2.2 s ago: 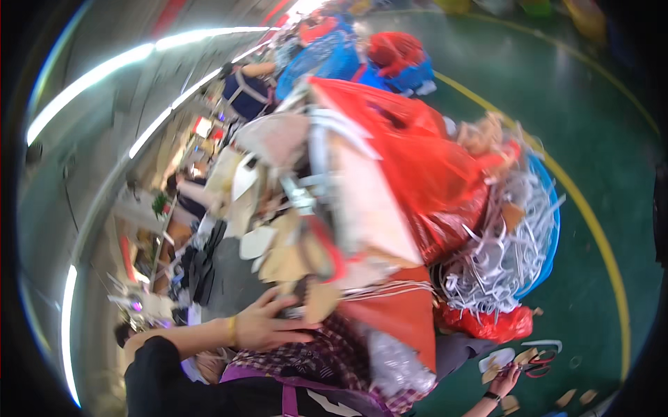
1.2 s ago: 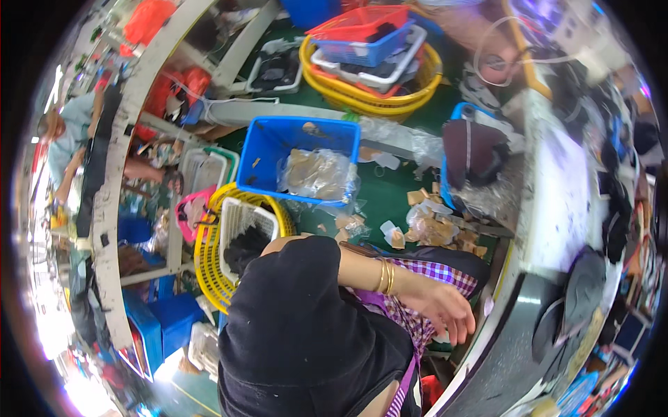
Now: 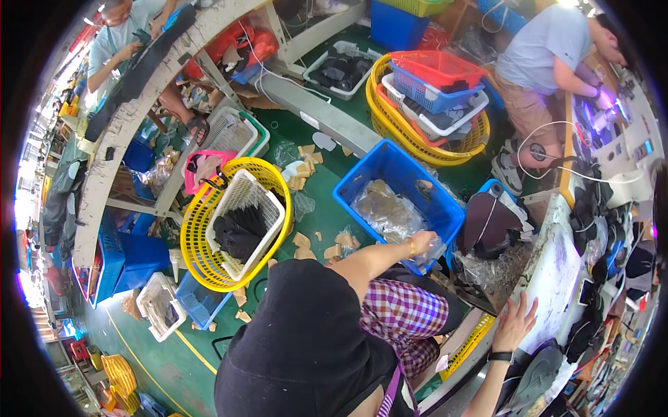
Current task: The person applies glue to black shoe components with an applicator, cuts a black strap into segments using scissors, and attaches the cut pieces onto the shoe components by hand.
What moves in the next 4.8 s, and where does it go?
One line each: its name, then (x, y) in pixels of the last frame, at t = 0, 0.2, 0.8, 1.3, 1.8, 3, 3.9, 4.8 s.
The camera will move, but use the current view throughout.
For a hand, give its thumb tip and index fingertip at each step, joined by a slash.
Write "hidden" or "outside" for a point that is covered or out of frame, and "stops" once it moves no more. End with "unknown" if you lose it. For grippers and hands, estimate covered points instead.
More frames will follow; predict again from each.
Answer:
white basket of black fabric pieces: (342, 71) (342, 71) (342, 71) (342, 71) (342, 71) (337, 57) (314, 97) (315, 98)
left hand: (429, 246)/(435, 235) (399, 224)/(400, 221) (297, 130)/(296, 141) (316, 143)/(313, 144) (307, 104)/(307, 105) (314, 44)/(312, 35) (292, 127)/(294, 131) (302, 123)/(314, 119)
right hand: (505, 318)/(512, 302) (503, 313)/(510, 299) (514, 311)/(521, 299) (413, 152)/(409, 142) (348, 113)/(353, 113) (341, 102)/(342, 103) (331, 145)/(342, 136) (316, 129)/(320, 126)

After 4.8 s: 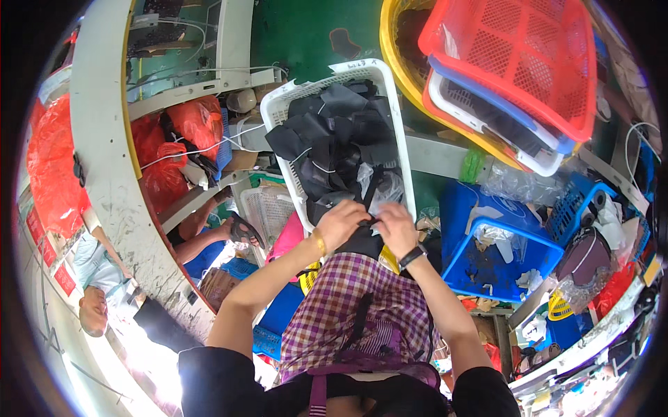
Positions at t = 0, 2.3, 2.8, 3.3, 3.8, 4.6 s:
white basket of black fabric pieces: (340, 154) (340, 154) (350, 147) (314, 109) (290, 47) hidden
long black strap: (371, 198) hidden (535, 322) (534, 270) (534, 269) (535, 286)
left hand: (357, 225)/(366, 211) (363, 169)/(360, 161) (309, 188)/(304, 186) (277, 156)/(277, 149) (256, 100)/(255, 94) unknown

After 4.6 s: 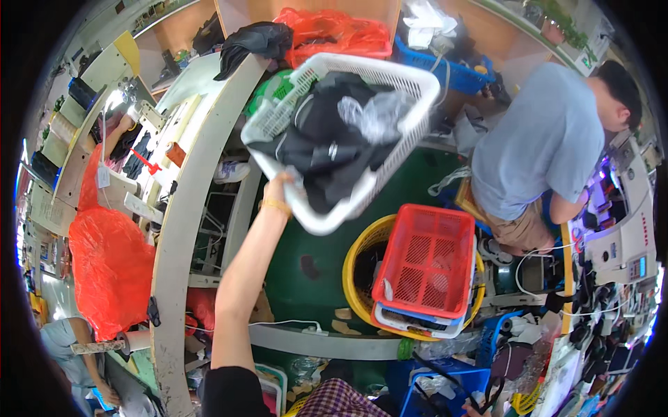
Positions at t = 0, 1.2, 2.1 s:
white basket of black fabric pieces: (340, 136) (331, 109) (331, 109)
long black strap: (459, 388) outside hidden
left hand: (292, 176)/(292, 171) (368, 259)/(347, 251) unknown
right hand: (469, 406)/(467, 403) outside unknown

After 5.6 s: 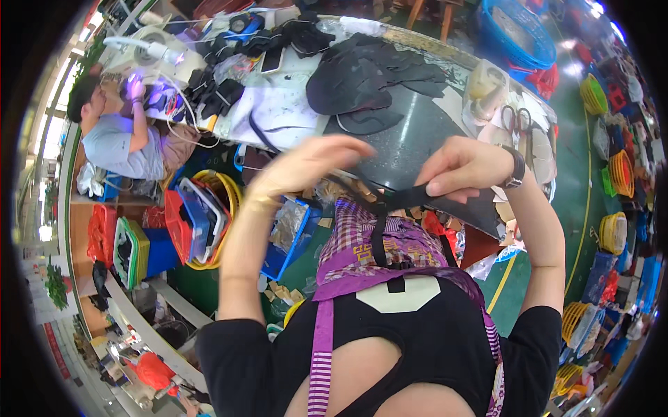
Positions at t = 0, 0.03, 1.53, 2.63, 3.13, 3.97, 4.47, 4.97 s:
long black strap: (391, 198) (391, 194) (388, 136) (404, 125) (413, 132) (403, 110) (325, 145) (344, 164)
left hand: (327, 156)/(336, 155) (379, 164)/(394, 170) (400, 99)/(416, 115) (445, 82)/(443, 110) (432, 89)/(442, 104) outside/(433, 9) unknown
right hand: (432, 188)/(422, 194) (425, 185)/(416, 190) (522, 143)/(502, 121) (453, 99)/(449, 87) (444, 113)/(447, 115) (419, 132)/(418, 110) (447, 239)/(451, 228) (417, 197)/(418, 176)

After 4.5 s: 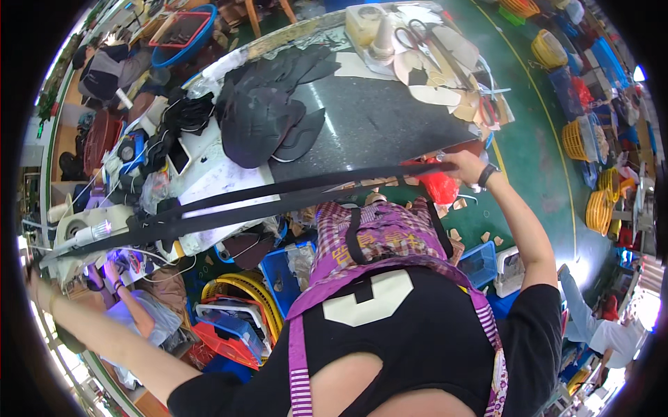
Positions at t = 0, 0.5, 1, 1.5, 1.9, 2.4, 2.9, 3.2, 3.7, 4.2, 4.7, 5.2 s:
scissors with dark red handles: (421, 45) (421, 45) (421, 45) (421, 45) (411, 39) (411, 100) (434, 106) (464, 101) (466, 96) hidden hidden hidden
long black strap: (282, 190) (329, 198) (336, 162) (376, 124) (379, 119) (362, 123) (377, 121) (388, 117) (393, 121) (405, 105) (365, 127) (367, 118)
right hand: (441, 175)/(435, 164) (410, 172)/(395, 154) (400, 126)/(382, 108) (404, 109)/(386, 101) (403, 47)/(402, 43) (415, 110)/(407, 106) (429, 115)/(419, 104) (476, 103)/(440, 126) (467, 95)/(448, 117) (412, 69)/(395, 59) (413, 67)/(402, 58) (372, 61)/(367, 51)

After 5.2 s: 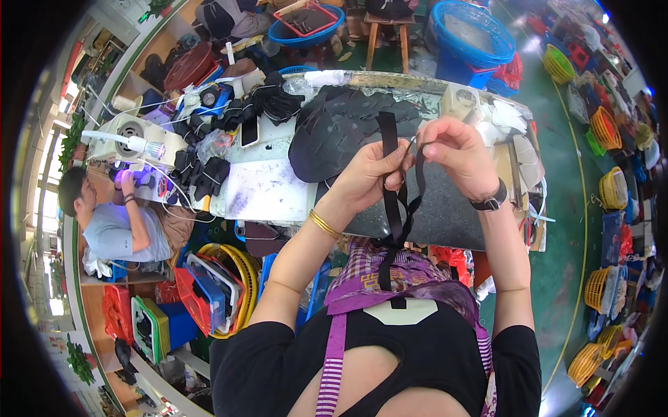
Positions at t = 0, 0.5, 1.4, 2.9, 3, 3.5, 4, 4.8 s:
scissors with bright red handles: (527, 223) (527, 223) (527, 223) (527, 223) (527, 223) (527, 223) (520, 224) (488, 174)
long black strap: (401, 195) (387, 194) (425, 232) (452, 201) (455, 204) (465, 203) (424, 195) (451, 204)
left hand: (400, 146)/(409, 153) (397, 150)/(399, 142) (329, 209)/(338, 211) (448, 181)/(457, 206) (456, 189)/(462, 215) (465, 207)/(465, 215) (426, 189)/(427, 204) (451, 204)/(451, 217)
right hand: (426, 151)/(426, 142) (425, 137)/(425, 133) (597, 172)/(600, 158) (471, 195)/(471, 190) (471, 194)/(472, 190) (477, 198)/(474, 188) (517, 226)/(524, 223) (469, 194)/(477, 166)

